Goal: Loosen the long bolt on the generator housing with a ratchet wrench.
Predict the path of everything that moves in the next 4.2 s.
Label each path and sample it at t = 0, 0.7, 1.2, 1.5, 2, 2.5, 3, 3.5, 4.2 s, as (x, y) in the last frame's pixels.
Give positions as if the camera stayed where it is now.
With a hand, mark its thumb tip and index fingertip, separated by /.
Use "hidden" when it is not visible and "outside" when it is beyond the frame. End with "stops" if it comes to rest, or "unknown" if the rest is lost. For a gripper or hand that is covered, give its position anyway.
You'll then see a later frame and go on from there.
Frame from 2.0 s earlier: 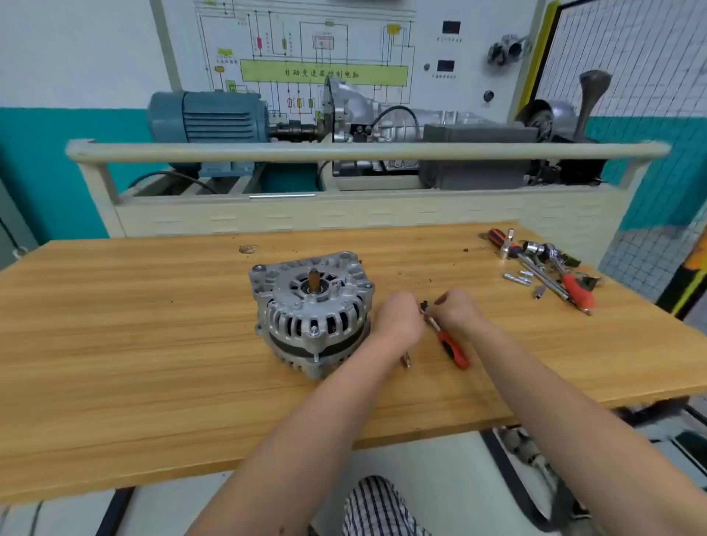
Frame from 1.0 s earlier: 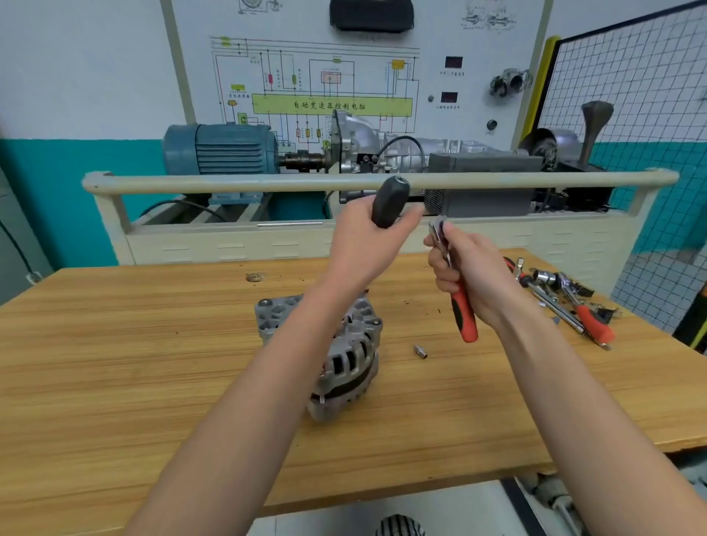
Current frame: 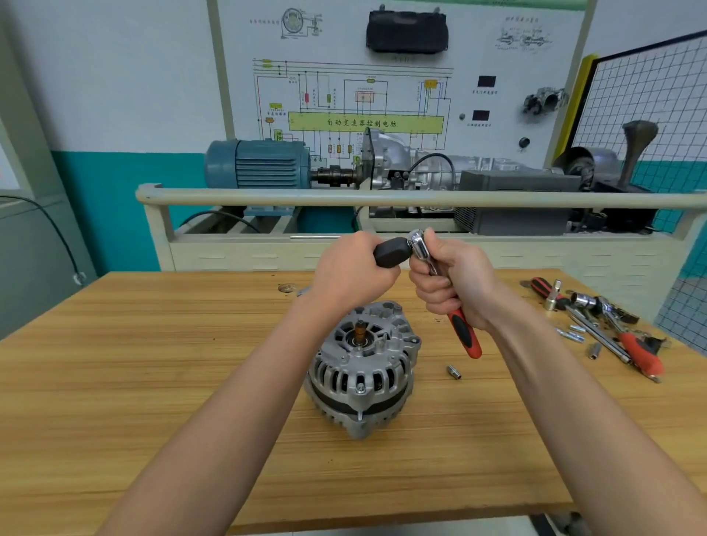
red-handled ratchet wrench: (447, 296) (401, 196) (366, 212) (360, 222) (344, 225) (311, 195) (263, 179) (259, 195) (355, 176)
black-handled socket driver: (378, 256) (333, 248) (338, 273) (335, 279) (332, 264) (311, 237) (314, 244) (316, 251) (315, 259)
small chrome socket: (454, 372) (454, 372) (436, 343) (424, 324) (402, 288) (368, 310) (372, 309) (378, 308) (323, 343)
left hand: (390, 261)/(378, 272) (364, 227)/(346, 234) (353, 240)/(338, 252) (349, 244)/(333, 257) (330, 205)/(327, 233) (315, 181)/(310, 215) (318, 190)/(314, 220) (316, 205)/(318, 234) (356, 222)/(322, 248)
right hand: (419, 226)/(424, 268) (434, 356)/(441, 356) (450, 365)/(456, 361) (452, 362)/(454, 365) (397, 297)/(387, 281) (364, 329)/(361, 302) (370, 315)/(361, 303) (375, 310)/(365, 297) (405, 154)/(369, 177)

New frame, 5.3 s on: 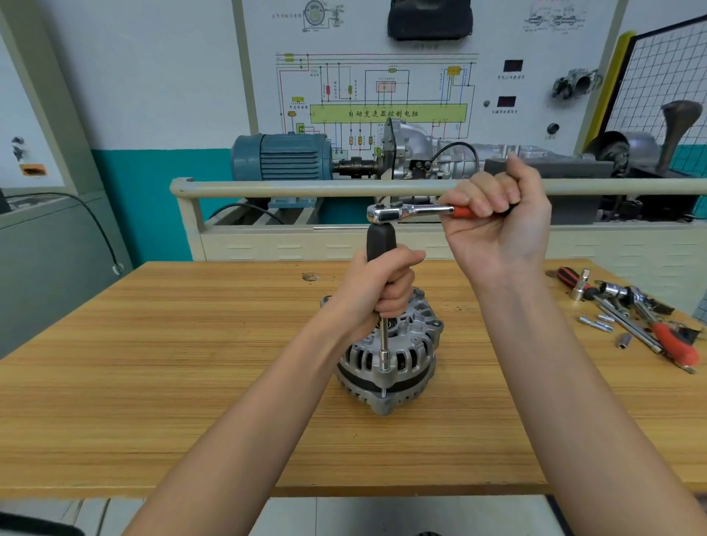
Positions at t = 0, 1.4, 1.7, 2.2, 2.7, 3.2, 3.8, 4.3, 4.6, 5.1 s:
red-handled ratchet wrench: (444, 211) (475, 214) (474, 215) (459, 211) (426, 208) (426, 230) (458, 210) (449, 209) (400, 205) (433, 216)
black-handled socket driver: (382, 285) (406, 283) (407, 283) (396, 286) (380, 285) (375, 288) (395, 282) (394, 283) (368, 285) (368, 283)
small chrome socket: (384, 359) (409, 356) (411, 353) (399, 356) (379, 358) (379, 357) (399, 351) (397, 350) (372, 355) (369, 350)
left hand: (422, 256)/(383, 276) (376, 243)/(392, 259) (394, 306)/(380, 313) (390, 310)/(382, 319) (365, 233)/(402, 250) (397, 234)/(382, 249) (434, 237)/(426, 260) (386, 305)/(386, 312) (389, 318)/(405, 307) (405, 236)/(375, 266)
right hand: (499, 157)/(518, 202) (530, 164)/(539, 225) (530, 167)/(542, 226) (507, 163)/(527, 210) (450, 174)/(478, 207) (460, 189)/(452, 250) (513, 163)/(528, 211) (485, 164)/(509, 204) (412, 172)/(442, 194) (483, 171)/(494, 223)

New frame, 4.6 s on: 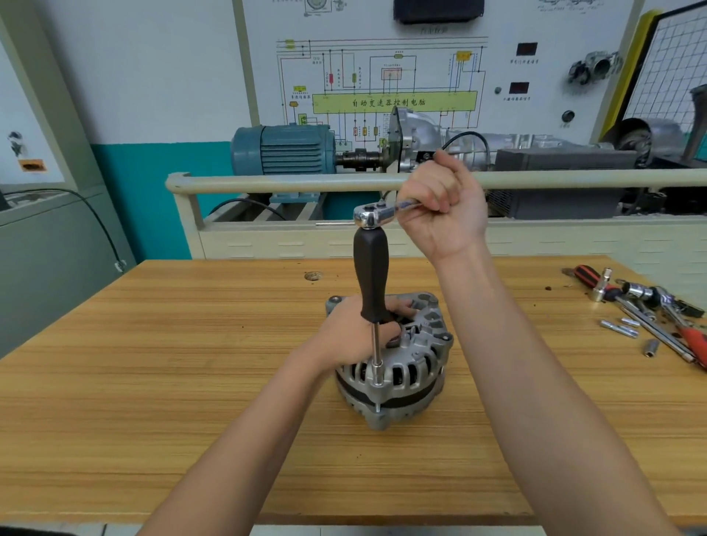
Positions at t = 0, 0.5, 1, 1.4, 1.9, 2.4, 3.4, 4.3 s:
red-handled ratchet wrench: (409, 204) (449, 220) (443, 218) (431, 207) (466, 240) (464, 214) (440, 217) (438, 209)
black-handled socket driver: (373, 294) (373, 295) (369, 296) (385, 297) (386, 300) (390, 299) (364, 291) (370, 294)
left hand: (396, 328)/(414, 314) (415, 241)/(381, 276) (420, 253)/(386, 273) (434, 250)/(390, 272) (414, 255)/(395, 265) (438, 266)/(417, 279) (410, 242)/(399, 264) (418, 246)/(383, 267)
right hand: (423, 167)/(458, 192) (510, 166)/(526, 231) (507, 162)/(523, 229) (457, 161)/(488, 197) (534, 190)/(534, 275) (523, 160)/(547, 213) (498, 167)/(513, 219) (480, 157)/(507, 203)

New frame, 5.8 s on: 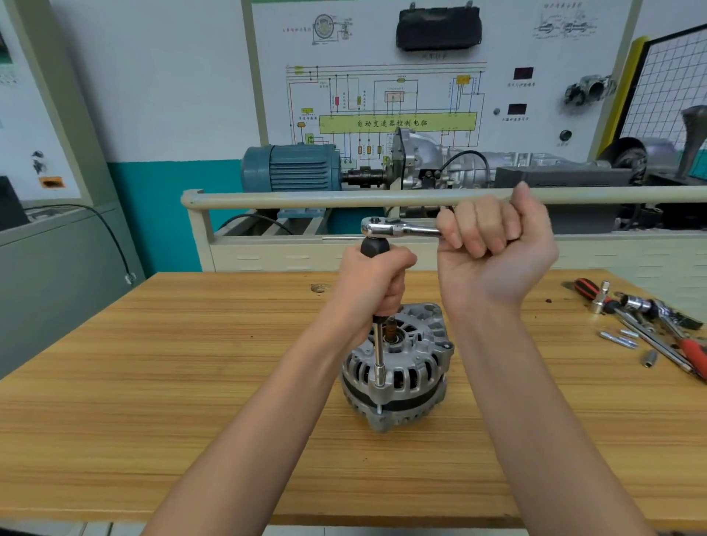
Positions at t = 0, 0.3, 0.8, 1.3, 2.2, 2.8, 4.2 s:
red-handled ratchet wrench: (445, 231) (442, 243) (439, 226) (447, 238) (452, 245) (451, 229) (434, 222)
left hand: (411, 263)/(384, 272) (409, 265)/(386, 271) (420, 255)/(380, 273) (419, 256)/(386, 271) (420, 257)/(391, 268) (420, 257)/(383, 272) (431, 267)/(388, 280)
right hand: (498, 185)/(511, 236) (501, 196)/(490, 262) (476, 185)/(498, 224) (507, 186)/(509, 252) (504, 191)/(496, 260) (507, 181)/(519, 236) (473, 179)/(494, 220)

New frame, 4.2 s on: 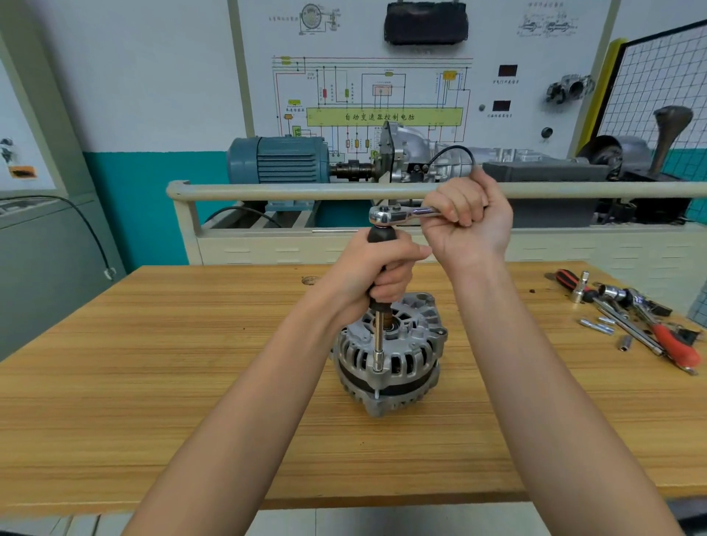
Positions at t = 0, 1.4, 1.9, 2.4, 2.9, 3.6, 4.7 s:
red-handled ratchet wrench: (431, 211) (444, 225) (444, 217) (442, 215) (450, 229) (442, 213) (437, 230)
left hand: (429, 254)/(388, 266) (411, 249)/(389, 254) (416, 239)/(382, 258) (426, 251)/(393, 261) (412, 248)/(392, 255) (416, 236)/(391, 246) (404, 243)/(388, 248)
right hand: (468, 170)/(489, 209) (491, 179)/(491, 249) (497, 172)/(506, 217) (492, 168)/(506, 214) (498, 182)/(496, 234) (488, 174)/(505, 213) (474, 183)/(468, 243)

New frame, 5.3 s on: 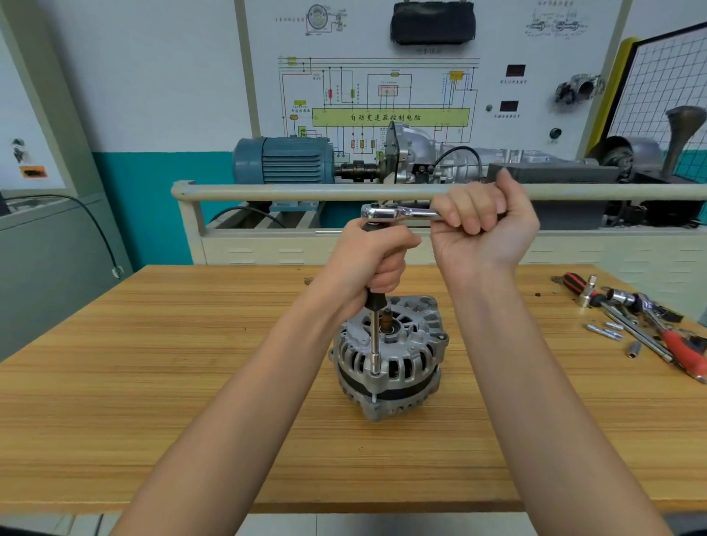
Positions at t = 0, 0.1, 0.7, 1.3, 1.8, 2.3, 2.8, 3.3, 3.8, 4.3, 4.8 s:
left hand: (416, 243)/(382, 251) (410, 243)/(389, 247) (429, 248)/(392, 264) (417, 249)/(385, 258) (407, 247)/(384, 259) (426, 240)/(394, 257) (403, 241)/(385, 243) (417, 244)/(383, 253) (415, 246)/(384, 255) (405, 244)/(386, 251) (427, 241)/(392, 251)
right hand: (487, 173)/(503, 214) (501, 169)/(504, 226) (472, 172)/(493, 211) (496, 163)/(507, 220) (495, 175)/(498, 232) (470, 171)/(492, 211) (484, 179)/(486, 220) (486, 172)/(501, 214) (487, 156)/(500, 205) (490, 177)/(496, 214) (476, 174)/(491, 212)

